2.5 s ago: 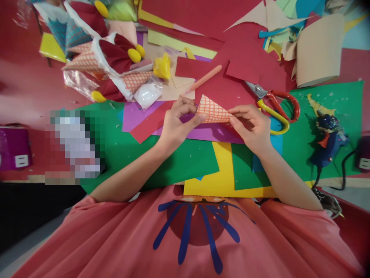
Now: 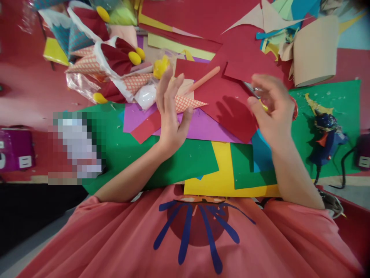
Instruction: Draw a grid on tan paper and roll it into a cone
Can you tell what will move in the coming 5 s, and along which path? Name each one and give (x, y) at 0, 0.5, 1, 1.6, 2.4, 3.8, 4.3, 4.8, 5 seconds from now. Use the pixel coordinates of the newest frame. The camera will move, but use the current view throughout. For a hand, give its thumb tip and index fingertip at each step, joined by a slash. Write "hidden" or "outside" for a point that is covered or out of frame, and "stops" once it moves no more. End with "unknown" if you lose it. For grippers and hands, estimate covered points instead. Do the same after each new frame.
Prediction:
large folded tan sheet: (316, 52) (316, 53) (270, 72) (221, 137) (238, 127) hidden hidden (317, 53) (317, 53)
left hand: (199, 110)/(192, 79) (200, 114)/(207, 95) (210, 128)/(217, 122) (207, 112)/(212, 115) (208, 111)/(197, 122) (218, 141)/(211, 141) (216, 139)/(210, 144) (213, 135)/(206, 139) (213, 129)/(205, 136)
right hand: (250, 99)/(249, 76) (308, 48)/(325, 58) (247, 80)/(256, 60) (223, 131)/(212, 116) (250, 106)/(225, 118) unknown

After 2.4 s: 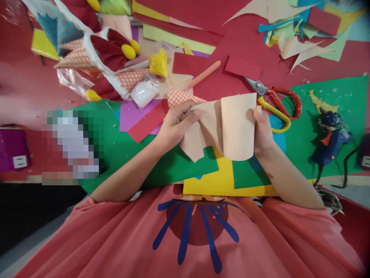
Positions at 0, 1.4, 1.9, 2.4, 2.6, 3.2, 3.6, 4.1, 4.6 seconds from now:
large folded tan sheet: (238, 127) hidden hidden (327, 45) stops
small tan square sheet: (202, 130) (207, 143) (206, 143) (207, 141) (207, 140) (209, 125) (212, 118) (219, 130) (214, 135)
left hand: (207, 110)/(195, 121) (218, 140)/(210, 140) (216, 139)/(209, 143) (213, 134)/(206, 139) (212, 128)/(204, 135) (202, 112)/(200, 115) (197, 110)/(196, 105) (198, 128)/(198, 120) (201, 156)/(210, 142)

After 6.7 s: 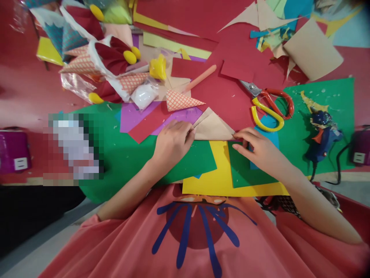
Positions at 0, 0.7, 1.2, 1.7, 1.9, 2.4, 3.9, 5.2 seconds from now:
small tan square sheet: (210, 127) (211, 126) (212, 126) (216, 126) (218, 127) (218, 126) (215, 125) (205, 111)
left hand: (193, 130)/(190, 136) (190, 128)/(189, 130) (192, 127)/(194, 124) (207, 135)/(214, 123) (210, 139)/(215, 121) (212, 146)/(214, 120) (210, 142)/(206, 135) (205, 116)/(201, 114)
right hand: (233, 144)/(232, 140) (229, 131)/(235, 137) (229, 131)/(234, 136) (230, 131)/(234, 137) (231, 131)/(235, 134) (225, 150)/(219, 137) (234, 135)/(233, 137) (218, 115)/(220, 111)

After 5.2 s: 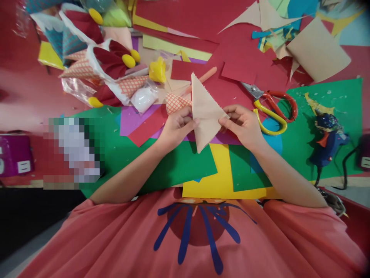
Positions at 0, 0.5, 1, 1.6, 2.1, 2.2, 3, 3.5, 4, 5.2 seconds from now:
small tan square sheet: (205, 114) (207, 113) (205, 128) (204, 130) (211, 122) (212, 121) (216, 121) (217, 120) (219, 128) (222, 125)
left hand: (205, 120)/(200, 118) (203, 117)/(199, 114) (201, 116)/(200, 115) (198, 116)/(200, 119) (206, 122)/(203, 113) (208, 125)/(206, 114) (211, 124)/(203, 124) (208, 123)/(204, 120) (207, 123)/(208, 119) (212, 121)/(216, 118)
right hand: (218, 119)/(221, 115) (222, 118)/(223, 116) (225, 119)/(220, 116) (227, 121)/(222, 122) (227, 115)/(219, 104) (219, 122)/(212, 112) (213, 125)/(217, 121) (216, 123)/(215, 117) (222, 123)/(215, 120) (215, 122)/(218, 124)

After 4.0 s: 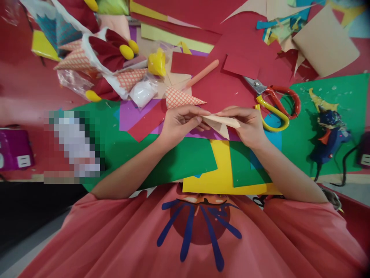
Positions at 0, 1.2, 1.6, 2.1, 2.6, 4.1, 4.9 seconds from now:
left hand: (208, 118)/(208, 115) (213, 117)/(217, 113) (217, 113)/(213, 122) (217, 114)/(209, 124) (218, 121)/(211, 132) (206, 114)/(208, 118) (220, 122)/(210, 121)
right hand: (223, 118)/(216, 115) (216, 118)/(219, 119) (217, 117)/(220, 119) (212, 127)/(217, 120) (215, 122)/(217, 122) (216, 121)/(220, 124) (212, 125)/(220, 125)

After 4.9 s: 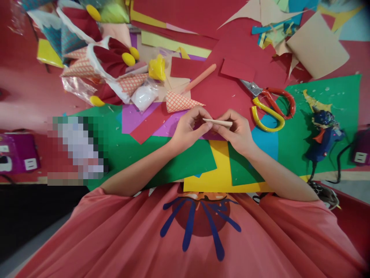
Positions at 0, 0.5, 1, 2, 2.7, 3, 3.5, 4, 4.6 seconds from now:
left hand: (218, 124)/(209, 123) (213, 119)/(204, 120) (212, 117)/(205, 121) (213, 122)/(209, 122) (214, 125)/(209, 122) (214, 123)/(206, 124) (213, 118)/(206, 118) (212, 118)/(202, 121) (212, 115)/(209, 130)
right hand: (210, 127)/(219, 126) (213, 124)/(221, 126) (213, 124)/(221, 126) (212, 125)/(217, 122) (217, 125)/(214, 123) (214, 126)/(212, 123) (219, 122)/(217, 119) (218, 123)/(217, 119) (217, 125)/(215, 122)

